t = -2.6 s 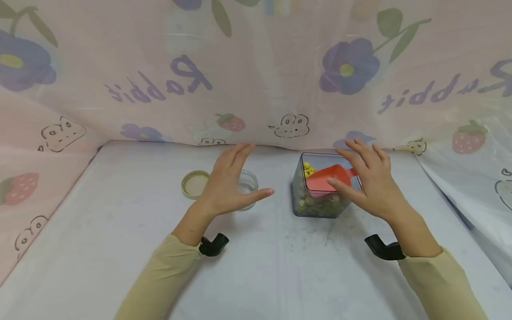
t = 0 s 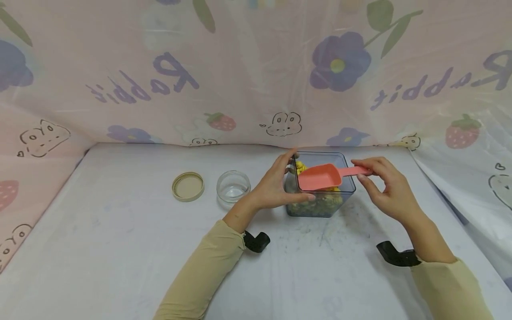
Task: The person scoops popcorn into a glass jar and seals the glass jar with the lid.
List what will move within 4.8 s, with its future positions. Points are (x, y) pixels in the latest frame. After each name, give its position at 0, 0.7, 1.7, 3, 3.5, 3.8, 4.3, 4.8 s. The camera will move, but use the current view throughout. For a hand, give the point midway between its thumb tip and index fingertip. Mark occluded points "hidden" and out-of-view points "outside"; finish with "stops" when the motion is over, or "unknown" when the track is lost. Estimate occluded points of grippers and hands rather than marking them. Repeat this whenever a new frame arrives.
pink plastic scoop: (324, 177) (324, 176) (342, 167) (332, 171) (327, 175) (327, 174) (329, 172) (333, 168)
right hand: (360, 171) (360, 176) (382, 160) (364, 164) (359, 172) (356, 173) (359, 173) (362, 172)

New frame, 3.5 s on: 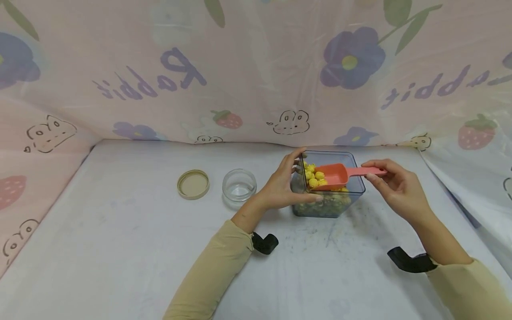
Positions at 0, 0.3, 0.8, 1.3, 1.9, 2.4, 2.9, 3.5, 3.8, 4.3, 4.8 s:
pink plastic scoop: (336, 175) (336, 174) (339, 172) (343, 169) (347, 165) (340, 158) (328, 155) (308, 159) (300, 161) (285, 161) (279, 161)
left hand: (317, 173) (317, 172) (317, 172) (317, 172) (316, 171) (300, 173) (273, 169) (252, 173) (246, 177) (241, 181) (240, 184)
right hand: (369, 173) (366, 174) (369, 173) (373, 172) (378, 169) (372, 162) (361, 158) (342, 160) (333, 160) (318, 159) (310, 159)

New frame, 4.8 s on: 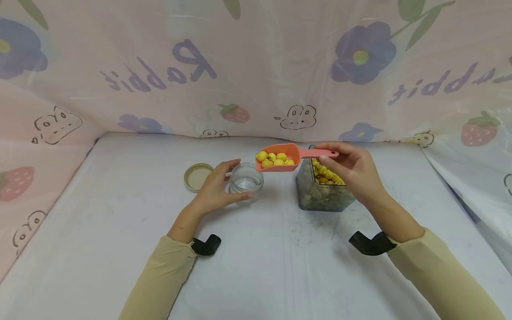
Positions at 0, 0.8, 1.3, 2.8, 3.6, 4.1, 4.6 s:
pink plastic scoop: (289, 156) (280, 158) (274, 158) (268, 164) (271, 158) (283, 153) (300, 150)
left hand: (247, 178) (248, 181) (248, 181) (247, 181) (248, 182) (252, 176) (270, 167)
right hand: (320, 154) (311, 153) (304, 153) (299, 156) (308, 154) (322, 153) (342, 150)

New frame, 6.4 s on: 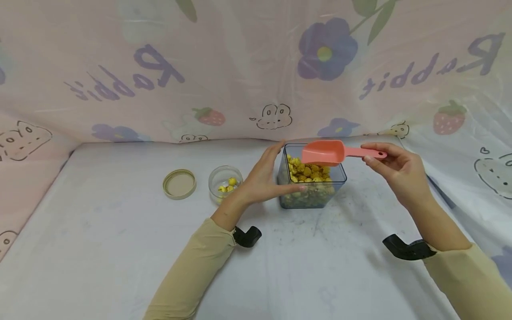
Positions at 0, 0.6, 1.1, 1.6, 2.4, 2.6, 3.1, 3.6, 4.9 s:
pink plastic scoop: (327, 152) (327, 153) (324, 154) (323, 153) (310, 160) (312, 160) (314, 160) (317, 160) (323, 152)
right hand: (368, 154) (366, 151) (360, 146) (355, 144) (339, 156) (343, 157) (344, 158) (347, 161) (353, 157)

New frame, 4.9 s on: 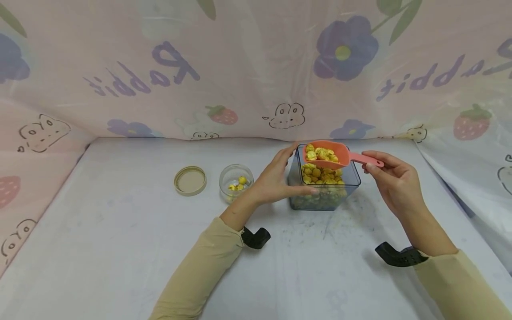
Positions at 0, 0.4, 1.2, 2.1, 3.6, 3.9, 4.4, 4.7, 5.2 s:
pink plastic scoop: (338, 154) (332, 150) (307, 144) (276, 149) (253, 165) (251, 168) (251, 167) (252, 165) (258, 153)
left hand: (309, 164) (292, 163) (256, 165) (238, 179) stops
right hand: (369, 159) (364, 155) (340, 147) (308, 147) (283, 155) (282, 156) (283, 156) (285, 155) (295, 147)

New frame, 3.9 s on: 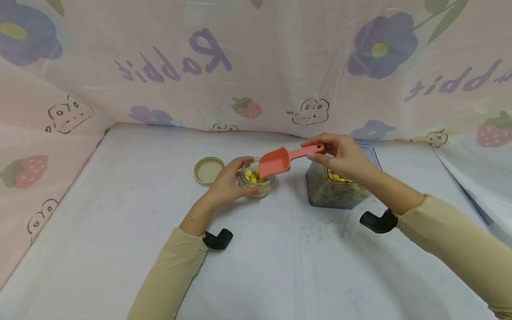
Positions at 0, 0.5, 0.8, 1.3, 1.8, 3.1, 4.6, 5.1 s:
pink plastic scoop: (276, 162) (276, 161) (278, 160) (285, 148) (299, 142) (345, 144) (361, 159) (364, 160)
right hand: (309, 152) (309, 152) (312, 151) (323, 144) (339, 141) (389, 147) (403, 151) (402, 149)

